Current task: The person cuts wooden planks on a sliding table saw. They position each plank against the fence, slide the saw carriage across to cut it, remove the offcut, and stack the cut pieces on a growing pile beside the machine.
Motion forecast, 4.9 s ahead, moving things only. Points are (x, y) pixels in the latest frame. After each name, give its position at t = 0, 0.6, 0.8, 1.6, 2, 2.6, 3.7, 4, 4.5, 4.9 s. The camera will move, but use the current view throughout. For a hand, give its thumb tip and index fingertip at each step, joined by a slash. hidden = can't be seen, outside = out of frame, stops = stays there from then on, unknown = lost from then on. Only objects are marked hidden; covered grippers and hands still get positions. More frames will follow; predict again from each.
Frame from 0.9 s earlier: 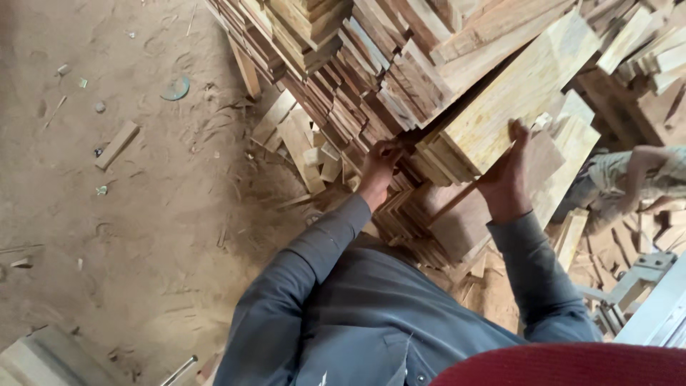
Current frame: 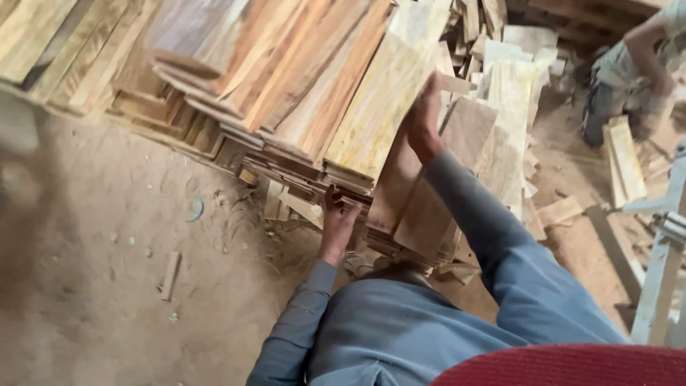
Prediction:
bundle of pale yellow planks: (386, 94) (372, 96) (372, 96) (372, 96) (372, 96) (372, 96) (372, 96) (372, 96) (372, 96) hidden
pale yellow plank: hidden hidden hidden hidden hidden hidden (381, 104) (408, 151) (406, 139) hidden
reddish-brown plank: (448, 172) (438, 181) (444, 173) (441, 163) (437, 163) (214, 30) hidden hidden hidden hidden
left hand: (362, 201)/(336, 177) (402, 244)/(381, 208) (427, 263)/(410, 211) (432, 245)/(409, 205) (425, 238)/(409, 206) (250, 81)/(186, 12) (378, 184)/(362, 210) (404, 227)/(385, 242) (416, 214)/(402, 220) (342, 365)/(336, 366)
right hand: (438, 65)/(420, 60) (451, 131)/(462, 117) (440, 171)/(459, 151) (420, 189)/(432, 168) (431, 190)/(445, 168) (461, 184)/(464, 169) (425, 33)/(431, 20) (439, 97)/(443, 89) unknown

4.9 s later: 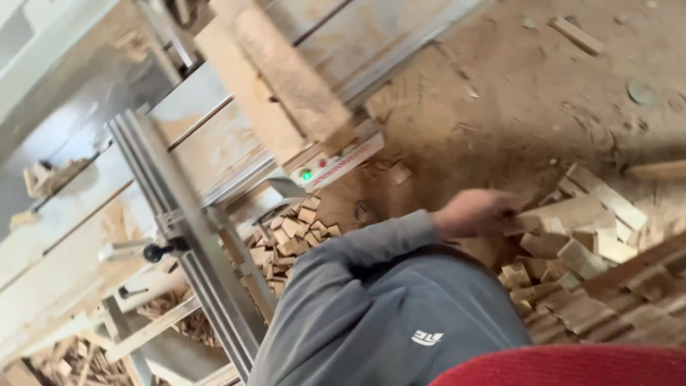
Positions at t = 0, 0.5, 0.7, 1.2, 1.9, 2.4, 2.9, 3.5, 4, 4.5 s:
tan plank with dark grain: (287, 66) (287, 66) (294, 69) (294, 39) (271, 36) (274, 50) (252, 44) outside (135, 264) (144, 248)
curved metal flip stop: (129, 250) (129, 250) (129, 250) (129, 250) (129, 250) (129, 250) (129, 250) (129, 250) (192, 213) (187, 215)
left hand: (520, 225)/(512, 214) (341, 163)/(325, 150) (355, 142)/(333, 128) (318, 144)/(288, 136) (317, 81)/(297, 83) (321, 88)/(301, 91) (297, 84)/(278, 88) (30, 310)/outside (161, 288)/(167, 276) (178, 265)/(191, 255)

